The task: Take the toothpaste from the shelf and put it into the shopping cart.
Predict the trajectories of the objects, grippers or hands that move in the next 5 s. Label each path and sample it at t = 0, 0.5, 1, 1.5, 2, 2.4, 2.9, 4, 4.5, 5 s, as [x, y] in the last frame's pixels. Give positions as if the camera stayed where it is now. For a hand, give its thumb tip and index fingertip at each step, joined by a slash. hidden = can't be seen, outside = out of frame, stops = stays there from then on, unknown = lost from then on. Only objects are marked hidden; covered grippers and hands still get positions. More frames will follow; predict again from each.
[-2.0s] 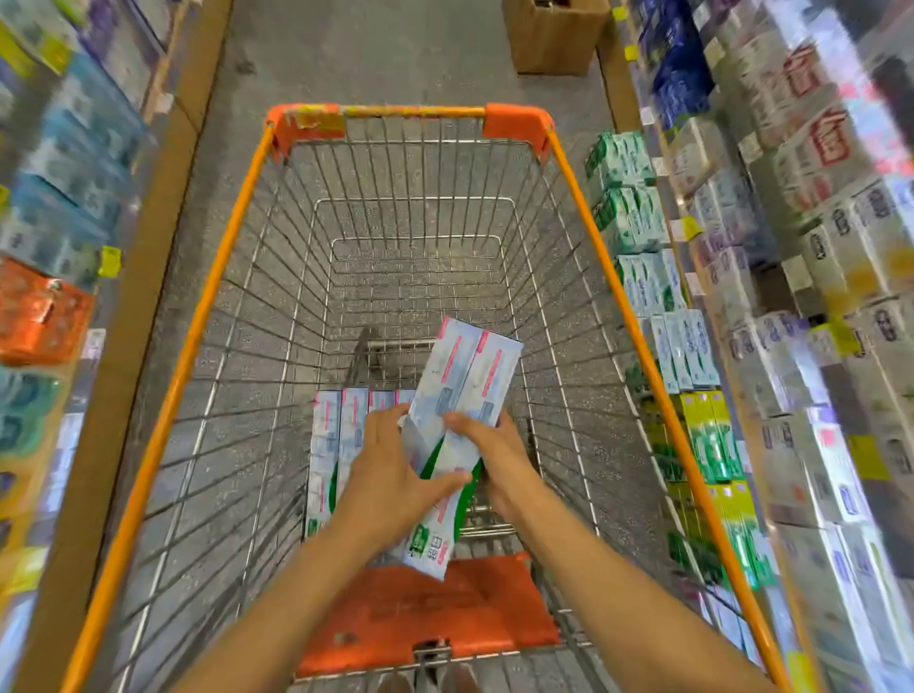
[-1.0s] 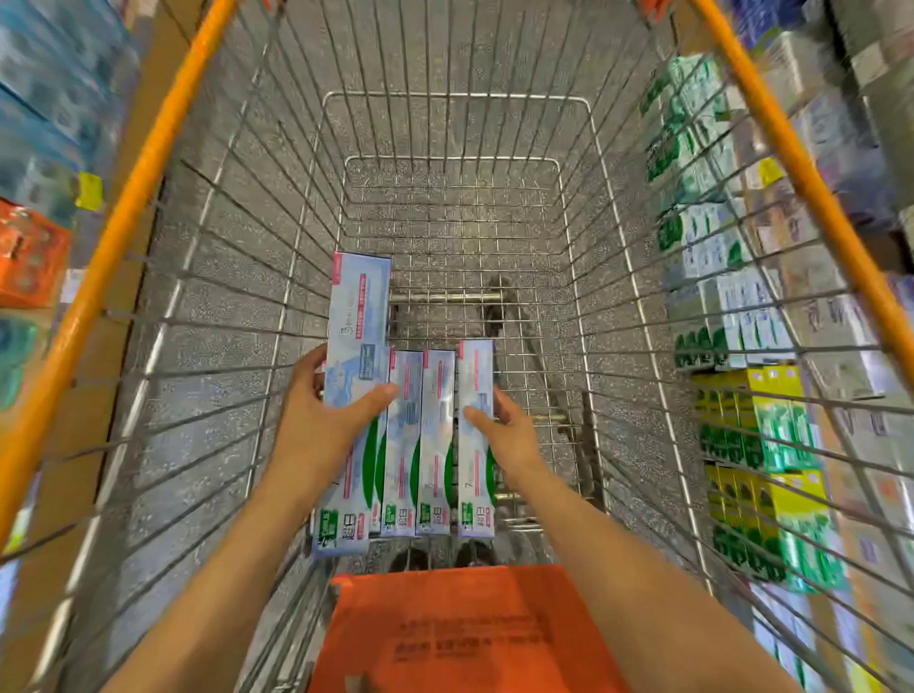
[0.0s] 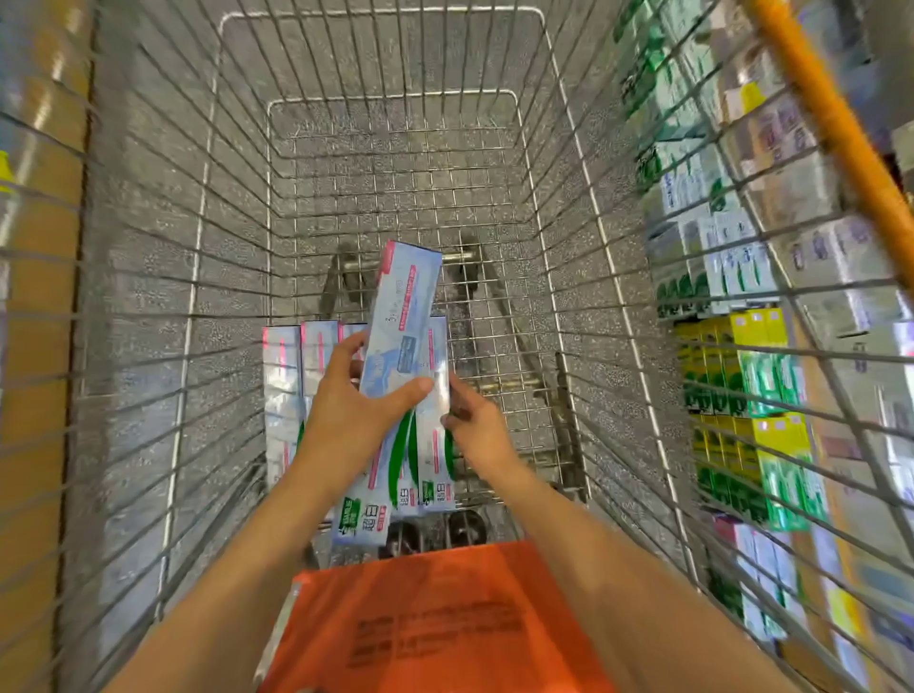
white and green toothpaste box: [388, 393] [420, 395] [486, 377] [472, 401] [469, 409] [480, 463] stops
white and green toothpaste box: hidden hidden hidden hidden hidden hidden hidden outside outside [749, 588]
white and green toothpaste box: hidden hidden hidden hidden hidden hidden hidden outside outside [795, 613]
left hand: [427, 373]/[378, 327] [449, 375]/[419, 318] [389, 389]/[344, 340] [378, 376]/[331, 329] [388, 386]/[342, 339] [319, 287]/[259, 186] unknown
right hand: [443, 419]/[441, 372] [370, 354]/[395, 324] [459, 352]/[485, 327] [436, 376]/[476, 351] [437, 393]/[473, 370] [490, 261]/[546, 212] unknown

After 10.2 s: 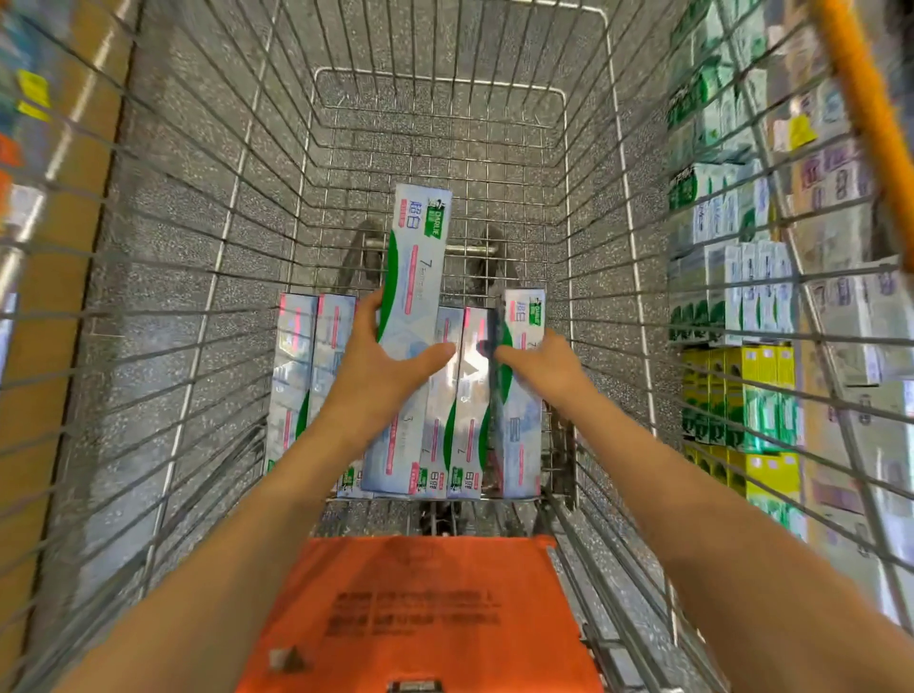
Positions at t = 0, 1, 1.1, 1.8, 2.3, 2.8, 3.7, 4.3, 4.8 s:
white and green toothpaste box: [406, 340] [364, 334] [366, 335] [406, 339] [561, 369] [504, 387] [549, 394] [544, 382] [541, 390]
left hand: [449, 344]/[398, 288] [406, 331]/[351, 279] [409, 335]/[354, 285] [451, 334]/[405, 283] [573, 402]/[529, 309] [346, 303]/[376, 309] [388, 322]/[409, 325] [408, 322]/[433, 330] [413, 310]/[434, 315]
right hand: [485, 349]/[508, 355] [533, 450]/[472, 414] [532, 455]/[471, 418] [565, 395]/[572, 339] [523, 333]/[535, 316] [500, 417]/[443, 380] [540, 430]/[502, 389] [532, 422]/[501, 374] [540, 410]/[500, 356]

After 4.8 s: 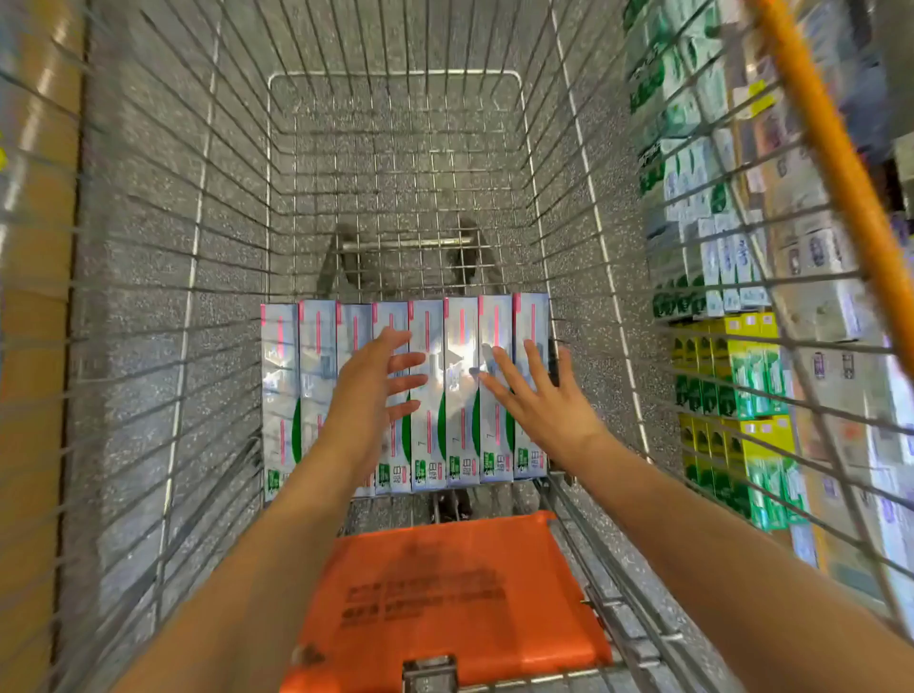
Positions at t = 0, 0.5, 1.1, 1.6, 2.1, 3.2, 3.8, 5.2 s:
white and green toothpaste box: hidden hidden [743, 584] [743, 584] [743, 584] [718, 583] [707, 569] hidden

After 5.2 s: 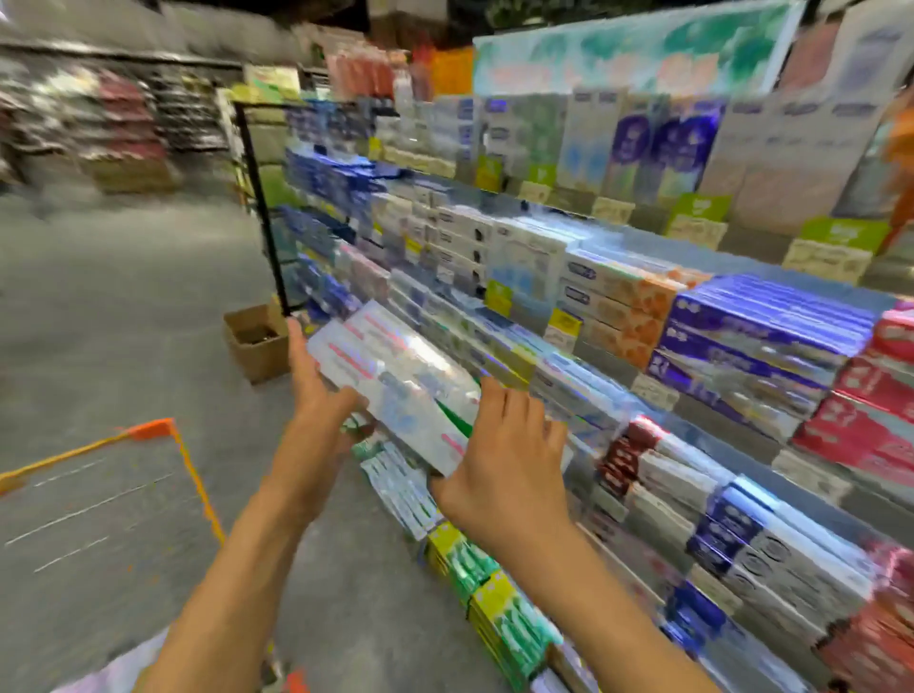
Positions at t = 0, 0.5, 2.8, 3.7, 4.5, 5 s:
white and green toothpaste box: [436, 372] outside outside stops
white and green toothpaste box: [400, 404] outside outside outside outside outside
left hand: [379, 386]/[297, 313] outside outside outside outside [46, 456]/[75, 408]
right hand: [435, 500]/[481, 411] outside outside outside/[57, 685] outside/[11, 575] [162, 454]/[189, 427]

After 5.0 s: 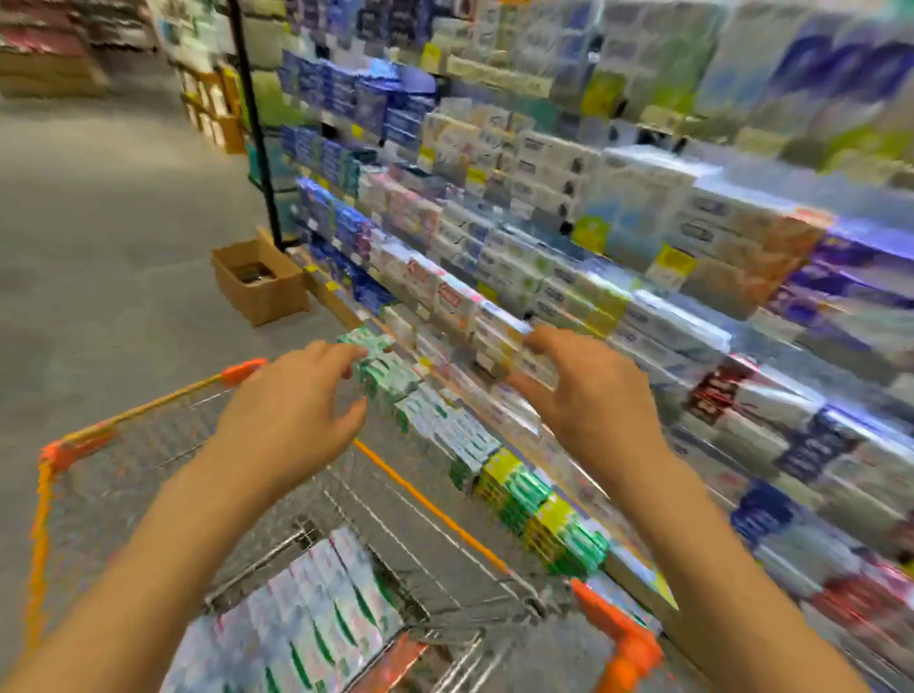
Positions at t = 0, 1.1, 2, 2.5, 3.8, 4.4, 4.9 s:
pair of white and green toothpaste boxes: hidden [767, 579] [617, 607] [640, 613] [702, 300] outside [65, 626]
left hand: [369, 395]/[371, 342] [732, 564]/[732, 547] [606, 613]/[622, 580] [632, 601]/[648, 583] [700, 365]/[692, 225] outside outside
right hand: [506, 388]/[525, 360] [905, 638]/[905, 635] [629, 630]/[639, 600] [654, 646]/[666, 624] [827, 375]/[838, 252] outside outside/[8, 589]

